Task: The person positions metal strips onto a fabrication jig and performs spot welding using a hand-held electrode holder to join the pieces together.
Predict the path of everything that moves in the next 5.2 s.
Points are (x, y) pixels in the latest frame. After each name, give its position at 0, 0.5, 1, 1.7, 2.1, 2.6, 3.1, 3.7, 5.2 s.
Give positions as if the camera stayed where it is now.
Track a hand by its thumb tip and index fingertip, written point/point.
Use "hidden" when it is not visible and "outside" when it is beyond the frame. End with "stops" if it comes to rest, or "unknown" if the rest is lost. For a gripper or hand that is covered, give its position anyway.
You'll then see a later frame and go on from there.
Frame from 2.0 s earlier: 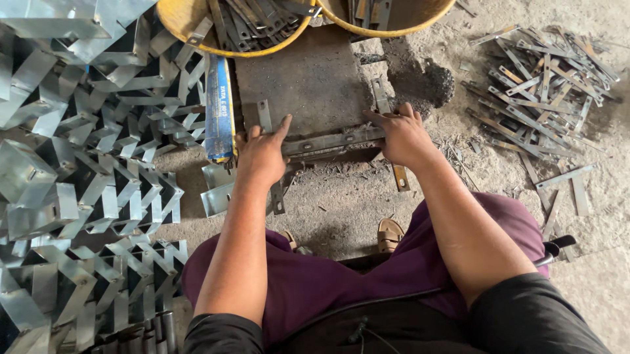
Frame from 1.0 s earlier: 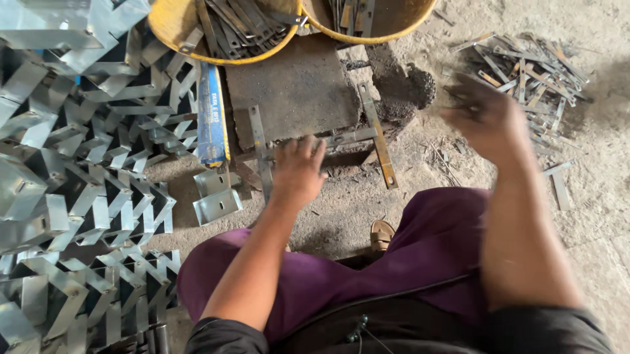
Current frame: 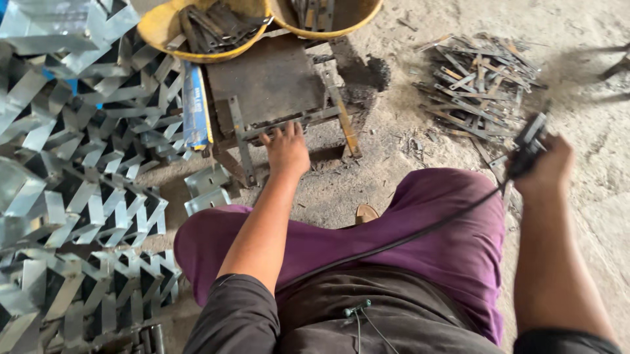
black welding electrode holder with rod: (528, 148) (455, 130) (459, 126) (468, 145) (460, 145) (470, 145) (458, 150) (457, 150) (458, 144)
right hand: (540, 137)/(530, 135) (436, 127)/(449, 125) (434, 133)/(446, 127) (435, 171)/(466, 137) (428, 171)/(472, 132) (438, 166)/(462, 141) (427, 180)/(460, 142) (429, 179)/(457, 141) (429, 172)/(455, 142)

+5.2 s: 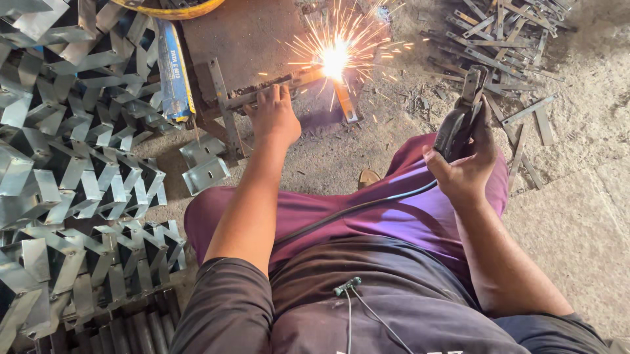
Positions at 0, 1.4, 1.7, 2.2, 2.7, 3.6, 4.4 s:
black welding electrode holder with rod: (461, 116) (475, 113) (476, 113) (476, 102) (237, 216) (192, 214) (175, 221)
right hand: (427, 147)/(459, 111) (454, 132)/(468, 110) (449, 133)/(466, 110) (437, 124)/(472, 88) (260, 233)/(225, 204) (224, 235)/(169, 208) (209, 241)/(153, 214)

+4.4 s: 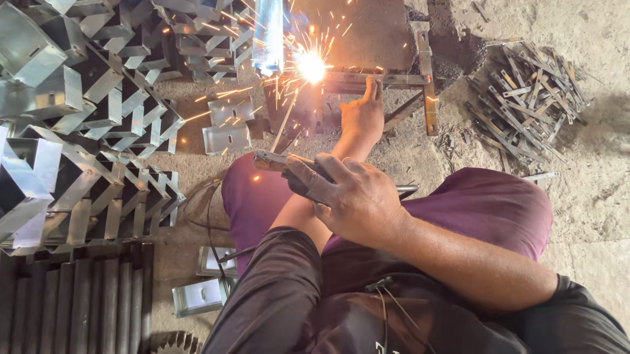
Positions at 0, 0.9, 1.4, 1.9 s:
right hand: (316, 206)/(290, 159) (313, 204)/(289, 152) (316, 199)/(293, 148) (318, 201)/(296, 147)

